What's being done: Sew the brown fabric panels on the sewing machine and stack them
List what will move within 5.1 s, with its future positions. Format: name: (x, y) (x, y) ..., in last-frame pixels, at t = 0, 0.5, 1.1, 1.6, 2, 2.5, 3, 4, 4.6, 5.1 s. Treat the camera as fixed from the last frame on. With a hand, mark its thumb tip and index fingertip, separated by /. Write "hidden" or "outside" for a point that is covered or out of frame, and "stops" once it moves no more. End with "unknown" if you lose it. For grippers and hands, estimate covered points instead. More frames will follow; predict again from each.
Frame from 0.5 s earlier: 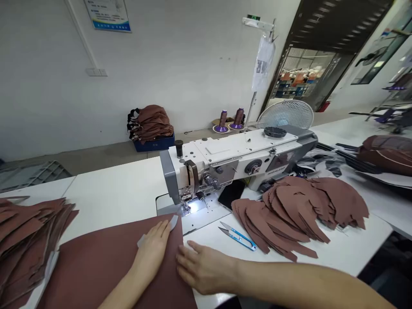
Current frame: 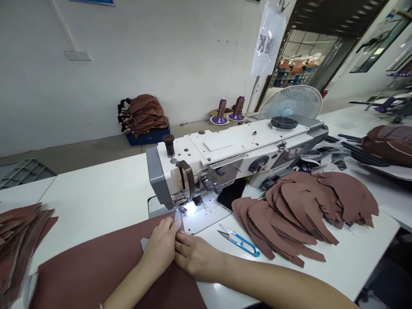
large brown fabric panel: (106, 273) (120, 263) (120, 260) (124, 258) (128, 250) (132, 245) (128, 242) (130, 227) (129, 221) (126, 217)
small curved brown fabric piece with grey backing: (162, 233) (168, 228) (169, 227) (170, 228) (173, 224) (176, 222) (179, 219) (182, 215) (185, 220) (186, 218)
left hand: (172, 237)/(179, 223) (179, 231)/(184, 217) (179, 229)/(184, 216) (178, 233)/(184, 223) (179, 228)/(184, 220) (178, 225)/(184, 219) (171, 223)/(180, 219) (178, 217)/(180, 217) stops
right hand: (175, 261)/(172, 254) (183, 251)/(179, 246) (183, 251)/(178, 245) (186, 255)/(184, 249) (187, 246)/(183, 242) (186, 243)/(185, 240) unknown

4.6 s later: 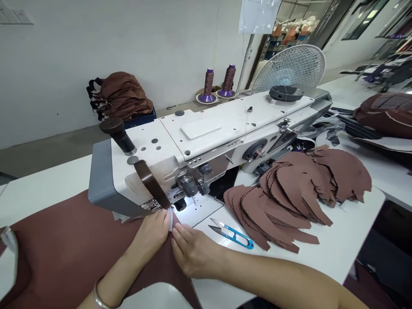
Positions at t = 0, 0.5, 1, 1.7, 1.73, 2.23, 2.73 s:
large brown fabric panel: (80, 249) (75, 244) (74, 231) (81, 219) (81, 219) (76, 218) (79, 225)
small curved brown fabric piece with grey backing: (170, 221) (171, 218) (170, 214) (160, 213) stops
left hand: (165, 219)/(169, 214) (164, 218)/(169, 213) (159, 215)/(165, 212) (155, 216)/(160, 212) (155, 215)/(160, 211) (153, 211)/(157, 210) (146, 231)/(157, 219)
right hand: (175, 248)/(171, 238) (174, 254)/(169, 242) (168, 252)/(164, 239) (163, 238)/(158, 226) stops

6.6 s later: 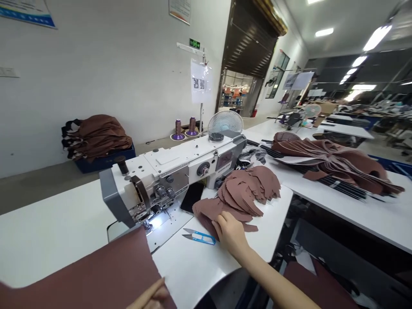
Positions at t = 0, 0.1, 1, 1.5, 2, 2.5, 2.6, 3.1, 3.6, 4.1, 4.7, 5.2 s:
large brown fabric panel: hidden hidden outside (76, 307) (77, 308) outside (75, 308) (75, 293) (76, 290) (75, 285) (73, 271) (76, 263)
small curved brown fabric piece with grey backing: (205, 216) (190, 224) (117, 250) (125, 248) (125, 245) (131, 250) (132, 248) (138, 239) (139, 235) (144, 232) (147, 231) (149, 236)
right hand: (214, 222)/(215, 230) (200, 241)/(200, 246) (144, 270)/(138, 261) (154, 263)/(147, 258) (155, 258)/(149, 254) unknown

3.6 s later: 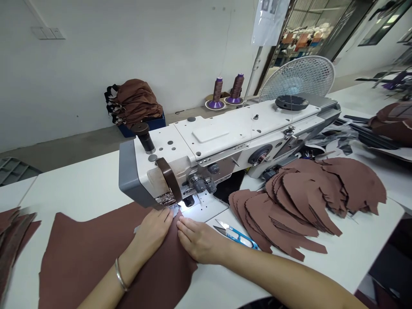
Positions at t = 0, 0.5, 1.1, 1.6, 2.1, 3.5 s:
large brown fabric panel: (109, 257) (108, 253) (106, 239) (107, 234) (103, 227) (95, 223)
small curved brown fabric piece with grey backing: (167, 215) (172, 212) (175, 211) (177, 219) (179, 217) (167, 215)
left hand: (167, 219)/(174, 213) (172, 220)/(177, 219) (173, 215)/(179, 215) (172, 220)/(178, 214) (170, 220)/(178, 213) (168, 213)/(162, 212)
right hand: (183, 241)/(177, 232) (182, 240)/(176, 228) (178, 242)/(174, 231) (177, 244)/(174, 234) (174, 250)/(171, 237) (166, 244)/(164, 223)

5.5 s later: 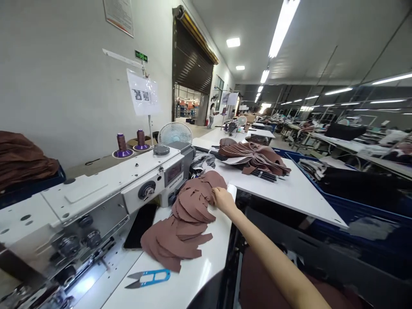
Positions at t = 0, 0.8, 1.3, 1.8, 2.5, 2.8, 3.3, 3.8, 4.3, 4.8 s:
small curved brown fabric piece with grey backing: (214, 182) (213, 174) (154, 236) outside outside outside outside outside outside outside
right hand: (210, 196)/(210, 193) (213, 177)/(216, 175) unknown

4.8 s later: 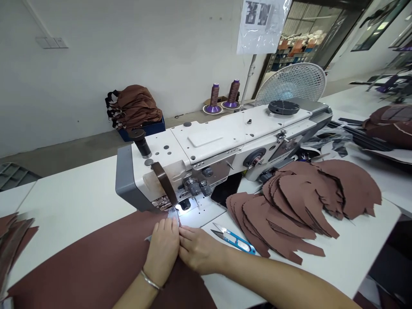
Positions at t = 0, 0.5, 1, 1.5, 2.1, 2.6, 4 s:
large brown fabric panel: (100, 268) (103, 263) (104, 255) (102, 249) (97, 242) (94, 240) (99, 208)
small curved brown fabric piece with grey backing: (6, 304) (21, 285) (26, 276) (35, 258) (42, 241) (43, 241) (69, 197)
small curved brown fabric piece with grey backing: (165, 223) (171, 222) (171, 219) (172, 216) (175, 215) (174, 220) (166, 214)
left hand: (171, 230)/(176, 221) (164, 230)/(174, 223) (164, 225)/(172, 218) (166, 221)/(169, 221) (171, 219)/(173, 220) (166, 219)/(171, 215) unknown
right hand: (178, 252)/(176, 247) (180, 251)/(179, 248) (180, 247)/(176, 240) (178, 244)/(174, 236) (176, 243)/(172, 230) (178, 248)/(173, 237) (166, 240)/(163, 228)

